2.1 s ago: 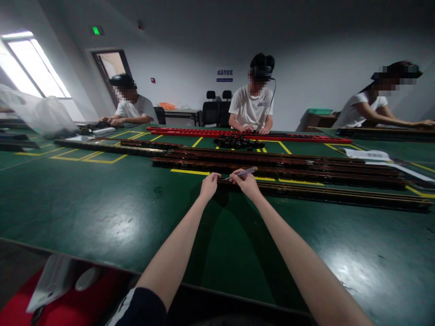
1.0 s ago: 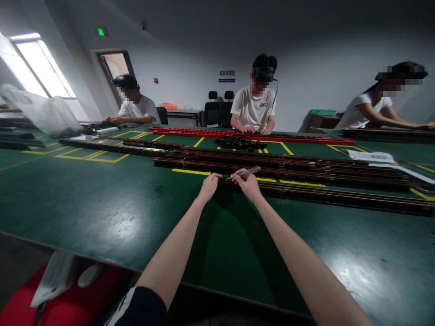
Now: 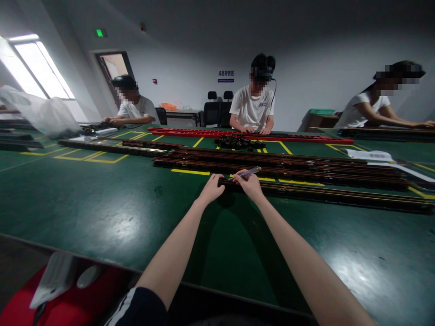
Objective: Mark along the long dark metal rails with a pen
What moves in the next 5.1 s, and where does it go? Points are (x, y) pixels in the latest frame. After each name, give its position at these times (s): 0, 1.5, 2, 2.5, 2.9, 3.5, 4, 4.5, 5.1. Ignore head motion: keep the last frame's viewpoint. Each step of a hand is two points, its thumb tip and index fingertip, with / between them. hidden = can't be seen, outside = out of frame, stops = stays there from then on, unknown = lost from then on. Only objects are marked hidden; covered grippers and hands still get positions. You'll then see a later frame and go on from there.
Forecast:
gray marker pen: (249, 173) (256, 171) stops
right hand: (233, 175)/(235, 177) (241, 174)/(242, 177) stops

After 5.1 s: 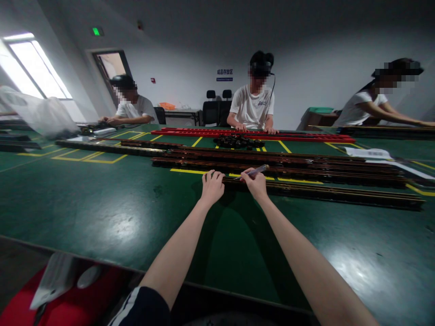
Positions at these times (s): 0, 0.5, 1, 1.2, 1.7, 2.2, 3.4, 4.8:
bundle of long dark metal rails: (309, 193) (306, 192) (305, 192) (305, 192) (306, 192) (305, 192) (298, 191) (290, 190)

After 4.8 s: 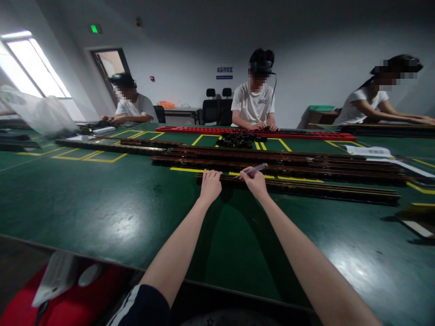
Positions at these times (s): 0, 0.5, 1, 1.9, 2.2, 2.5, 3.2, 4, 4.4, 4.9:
bundle of long dark metal rails: (291, 188) (291, 188) (291, 188) (290, 188) (286, 188) (286, 188) (286, 188) (279, 187) stops
left hand: (216, 181)/(223, 174) (225, 181)/(223, 174) (226, 182)/(223, 175) (225, 181)/(223, 174) (222, 181)/(222, 174) (222, 180)/(223, 174) (221, 180)/(224, 174) (215, 182)/(224, 174) (223, 181)/(224, 174) (226, 182)/(223, 174)

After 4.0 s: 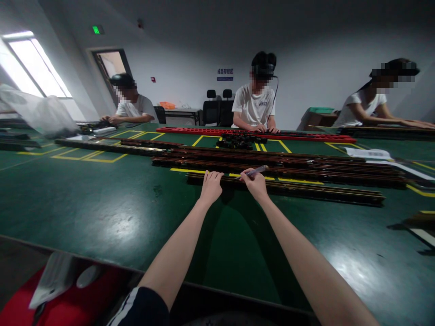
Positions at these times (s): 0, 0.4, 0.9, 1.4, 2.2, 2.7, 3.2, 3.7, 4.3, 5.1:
bundle of long dark metal rails: (279, 188) (277, 188) (278, 188) (277, 188) (268, 187) (267, 187) stops
left hand: (215, 183)/(224, 175) (223, 182)/(224, 175) (226, 183)/(223, 175) (225, 182)/(224, 175) (217, 182)/(223, 175) (216, 182)/(222, 174) (215, 182)/(223, 175) (221, 182)/(223, 175) (224, 182)/(222, 175) (224, 181)/(223, 175)

